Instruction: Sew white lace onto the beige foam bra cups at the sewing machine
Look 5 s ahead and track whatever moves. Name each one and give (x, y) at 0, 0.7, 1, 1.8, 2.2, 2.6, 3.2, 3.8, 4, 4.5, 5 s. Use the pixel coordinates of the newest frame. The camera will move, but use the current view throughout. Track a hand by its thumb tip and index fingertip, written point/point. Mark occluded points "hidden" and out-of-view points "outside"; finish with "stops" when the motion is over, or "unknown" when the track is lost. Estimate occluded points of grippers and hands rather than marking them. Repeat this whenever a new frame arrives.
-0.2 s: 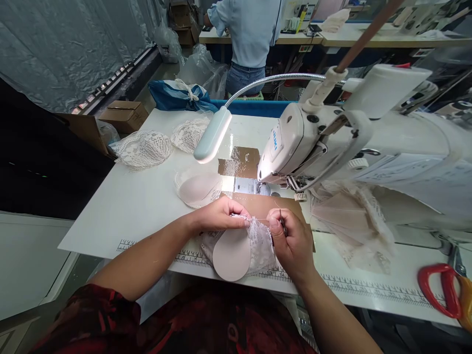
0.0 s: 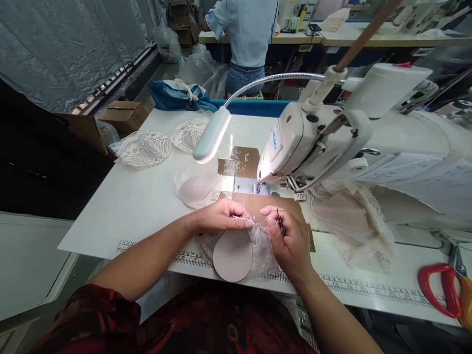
beige foam bra cup with white lace: (238, 250) (237, 245) (237, 244) (237, 242) (237, 242) (243, 232) (250, 218) (239, 202) (238, 199) stops
small dark thread snips: (280, 222) (270, 229) (271, 229) (257, 216) (280, 200) hidden hidden hidden hidden hidden hidden
left hand: (253, 225)/(253, 230) (246, 195)/(243, 204) (249, 210)/(246, 201) (247, 207)/(243, 199) (240, 212)/(238, 200) (238, 209)/(247, 205) (252, 213)/(254, 203) (244, 203)/(254, 194) (245, 199)/(256, 193) (252, 208)/(254, 200) (254, 191)/(244, 200)
right hand: (271, 218)/(266, 221) (256, 226)/(260, 228) (256, 225)/(257, 222) (250, 216)/(245, 211) (281, 205)/(279, 200) (265, 219)/(255, 218) (271, 209)/(265, 213) (272, 208)/(258, 201) (272, 208)/(258, 200) (262, 221)/(254, 221) (268, 209)/(256, 204)

